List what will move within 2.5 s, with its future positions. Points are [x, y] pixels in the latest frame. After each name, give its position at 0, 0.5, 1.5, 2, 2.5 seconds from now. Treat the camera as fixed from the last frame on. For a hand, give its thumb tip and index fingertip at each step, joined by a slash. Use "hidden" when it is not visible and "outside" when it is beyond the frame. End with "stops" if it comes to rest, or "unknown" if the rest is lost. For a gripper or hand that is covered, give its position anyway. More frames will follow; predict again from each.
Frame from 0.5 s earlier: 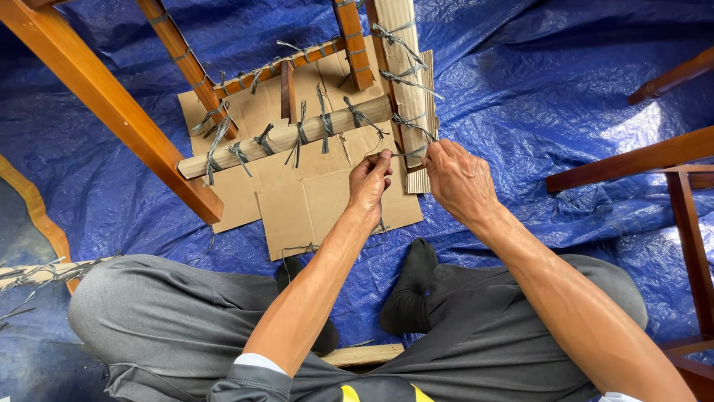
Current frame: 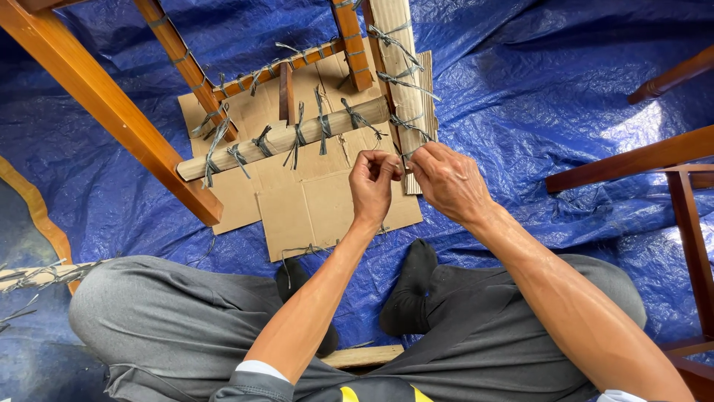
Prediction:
left hand: [396, 155]/[392, 157] [409, 167]/[408, 157] [403, 167]/[400, 157] [393, 161]/[392, 161] [395, 180]/[394, 182]
right hand: [413, 161]/[421, 167] [405, 162]/[413, 165] [413, 160]/[418, 163] [420, 160]/[422, 166] [405, 157]/[404, 161]

